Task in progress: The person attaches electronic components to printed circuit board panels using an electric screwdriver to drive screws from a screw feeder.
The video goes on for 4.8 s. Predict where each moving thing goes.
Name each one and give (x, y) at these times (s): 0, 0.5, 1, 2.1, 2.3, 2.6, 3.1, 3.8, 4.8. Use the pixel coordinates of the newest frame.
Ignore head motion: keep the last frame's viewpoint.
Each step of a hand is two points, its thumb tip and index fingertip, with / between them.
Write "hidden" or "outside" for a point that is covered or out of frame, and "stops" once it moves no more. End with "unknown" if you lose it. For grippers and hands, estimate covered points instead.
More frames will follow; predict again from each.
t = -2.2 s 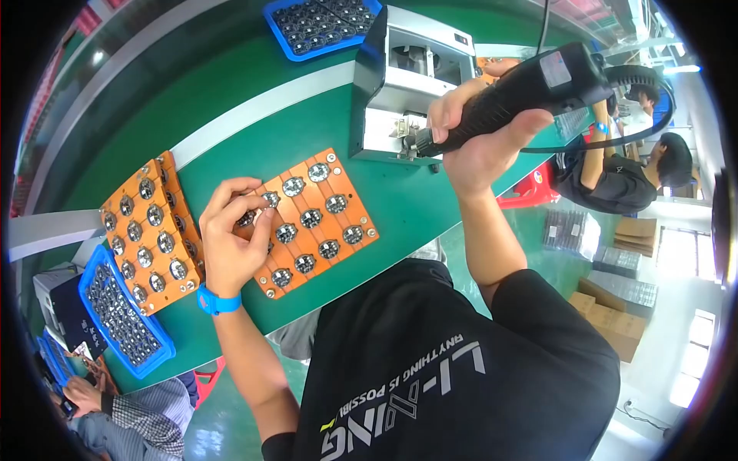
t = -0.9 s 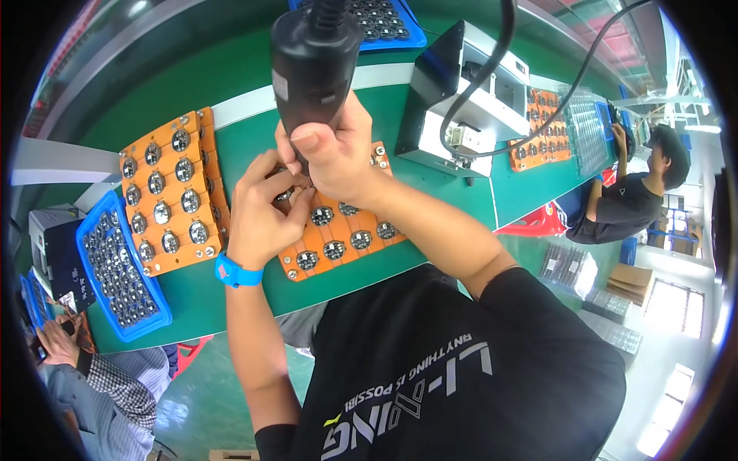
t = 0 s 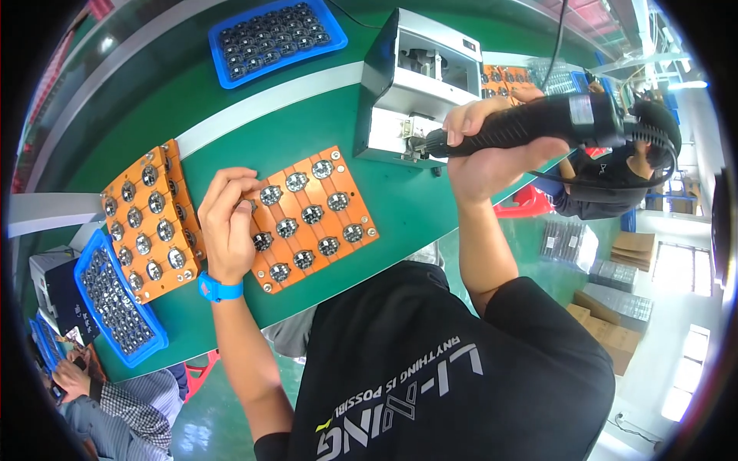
black electric screwdriver: (530, 124) (390, 120) (296, 127) (550, 129) (537, 125) (504, 108) (268, 151) (210, 136) (541, 127)
left hand: (242, 207)/(253, 189) (239, 207)/(256, 195) (240, 205)/(257, 194) (234, 238)/(231, 218) (242, 228)/(240, 217) (244, 222)/(243, 212) (246, 219)/(246, 210) (251, 219)/(247, 211) (248, 230)/(247, 223)
right hand: (576, 157)/(512, 86) (467, 148)/(343, 83) (307, 166)/(262, 116) (602, 187)/(528, 69) (583, 172)/(515, 82) (562, 131)/(481, 78) (304, 198)/(235, 117) (200, 178)/(203, 134) (582, 162)/(523, 83)

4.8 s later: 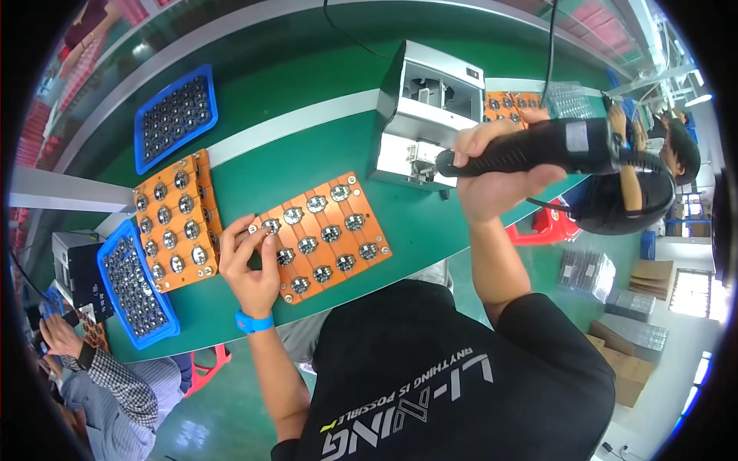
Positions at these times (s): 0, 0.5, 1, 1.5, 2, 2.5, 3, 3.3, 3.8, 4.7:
black electric screwdriver: (533, 150) (412, 145) (272, 171) (250, 186) (234, 165) (558, 73) (567, 80) (580, 97) (620, 184) (617, 203)
orange circuit board fixture panel: (318, 239) (318, 239) (318, 239) (318, 239) (313, 236) (315, 239) (231, 111) (245, 65) (181, 97) (181, 97)
orange circuit board fixture panel: (499, 107) (499, 107) (499, 107) (499, 107) (499, 107) (499, 107) (499, 107) (499, 107) (499, 107) (537, 128)
left hand: (268, 238)/(267, 231) (262, 253)/(262, 231) (268, 255)/(264, 232) (267, 255)/(263, 232) (331, 284)/(253, 212) (344, 276)/(326, 183) (287, 92)/(228, 67) (280, 22)/(257, 25) (484, 192)/(469, 175) (495, 164)/(493, 162)
right hand: (571, 182)/(518, 108) (468, 167)/(375, 114) (276, 204)/(252, 159) (243, 238)/(236, 180) (218, 205)/(222, 163) (573, 45)/(510, 3) (594, 95)/(569, 51) (598, 117)/(584, 77) (652, 203)/(651, 169) (646, 214)/(644, 184)

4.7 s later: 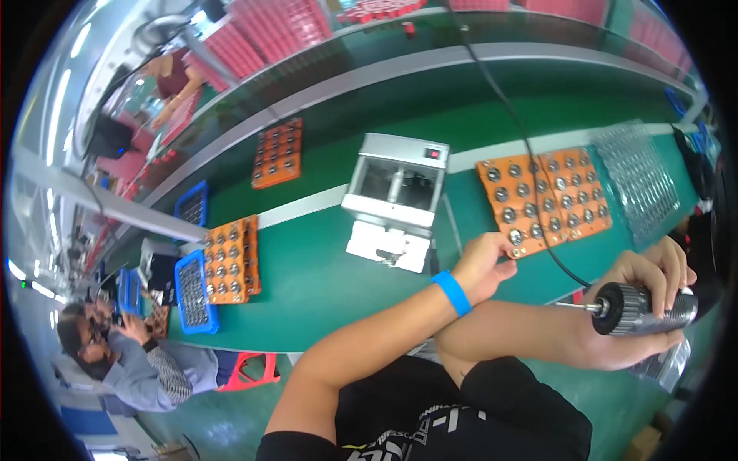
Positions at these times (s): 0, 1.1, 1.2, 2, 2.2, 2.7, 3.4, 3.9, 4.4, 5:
black electric screwdriver: (640, 309) (624, 357) (621, 359) (456, 289) (419, 238) (427, 179) (382, 240) (531, 317) (565, 338) (438, 293)
orange circuit board fixture panel: (521, 204) (443, 195) (426, 200) (315, 313) (319, 302) (319, 286) (320, 282) stops
small round circuit board: hidden (517, 289) (517, 289) (517, 289) (517, 289) (517, 289) (517, 289) (517, 289) (502, 302) (291, 310)
left hand: (510, 247)/(513, 243) (381, 261)/(397, 243) (360, 267)/(377, 249) (254, 316)/(271, 312) (259, 294)/(277, 292) (278, 299)/(257, 273) (312, 325)/(263, 283) (342, 353)/(338, 347) (479, 333)/(490, 316) (291, 319)/(288, 314)
right hand: (682, 329)/(691, 271) (665, 406)/(695, 330) (663, 410)/(694, 333) (566, 449)/(542, 271) (512, 375)/(472, 129) (525, 277)/(412, 75) (379, 294)/(387, 195) (579, 418)/(554, 238) (612, 416)/(607, 279) (495, 339)/(442, 231)

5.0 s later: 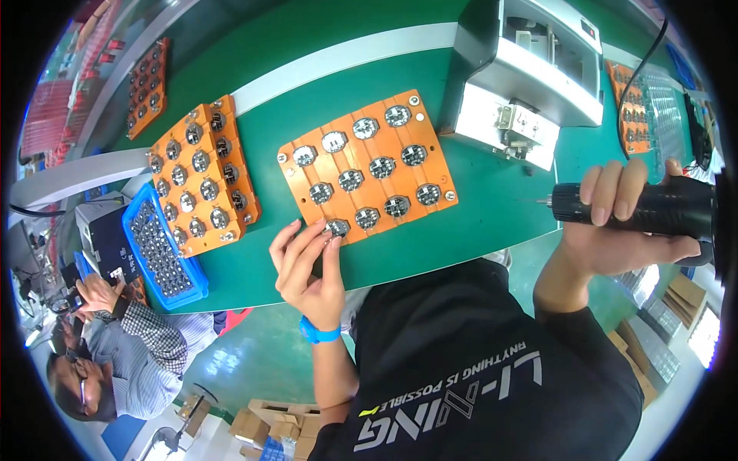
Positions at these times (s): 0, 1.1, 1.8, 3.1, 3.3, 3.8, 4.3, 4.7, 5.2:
black electric screwdriver: (634, 207) (564, 204) (537, 205) (630, 136) (580, 196) (551, 199) (527, 186) (565, 176) (662, 180)
left hand: (329, 240)/(327, 234) (429, 218)/(425, 205) (420, 216)/(427, 209) (419, 218)/(416, 209) (421, 218)/(417, 209) (421, 218)/(417, 210) (405, 231)/(402, 220) (388, 223)/(391, 215) (392, 221)/(392, 214)
right hand: (689, 265)/(670, 153) (595, 295)/(561, 137) (545, 295)/(501, 131) (680, 223)/(594, 80) (618, 278)/(547, 120) (586, 281)/(510, 137) (508, 268)/(445, 135) (602, 253)/(509, 89) (691, 272)/(689, 104)

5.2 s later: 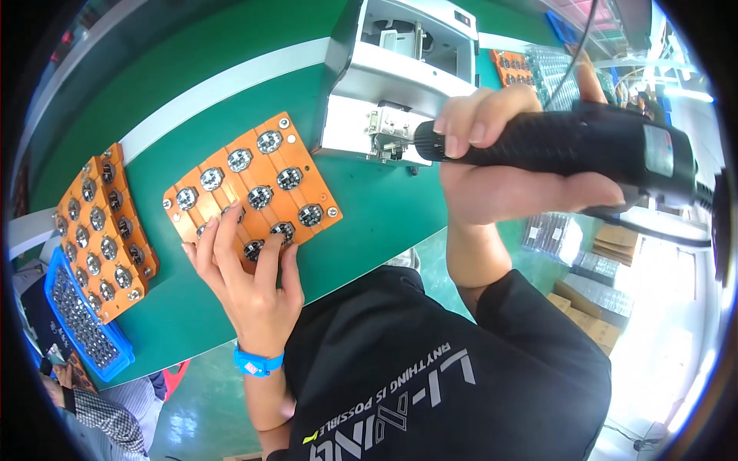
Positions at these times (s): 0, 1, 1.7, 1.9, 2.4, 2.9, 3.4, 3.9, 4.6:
black electric screwdriver: (559, 144) (393, 210) (328, 176) (352, 161) (549, 127) (437, 191) (377, 211) (330, 207) (555, 133)
left hand: (281, 251)/(279, 243) (285, 248)/(285, 243) (286, 245)/(286, 243) (286, 246)/(283, 243) (278, 249)/(275, 244) (283, 253)/(275, 247) (285, 253)/(275, 249) (281, 255)/(275, 250) (250, 272)/(245, 257)
right hand: (616, 223)/(582, 61) (470, 288)/(328, 144) (333, 283)/(260, 146) (398, 263)/(295, 96) (609, 205)/(531, 47) (502, 263)/(374, 118) (444, 290)/(310, 154) (310, 305)/(255, 172) (612, 209)/(556, 57)

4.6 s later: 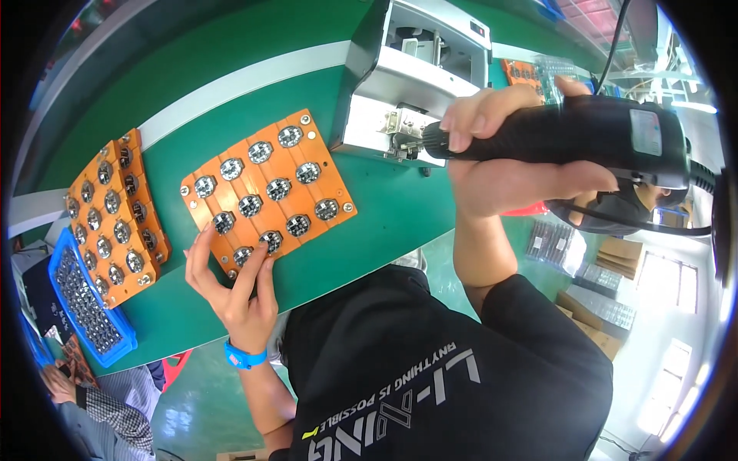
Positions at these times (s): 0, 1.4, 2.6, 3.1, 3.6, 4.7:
black electric screwdriver: (559, 136) (274, 211) (526, 135) (325, 208) (286, 210) (480, 101)
left hand: (263, 262)/(259, 247) (269, 260)/(266, 248) (269, 262)/(260, 246) (270, 265)/(259, 245) (270, 263)/(261, 249) (237, 274)/(225, 262)
right hand: (612, 208)/(560, 67) (266, 307)/(230, 167) (595, 207)/(508, 69) (382, 287)/(264, 159) (269, 306)/(238, 200) (559, 146)/(435, 63)

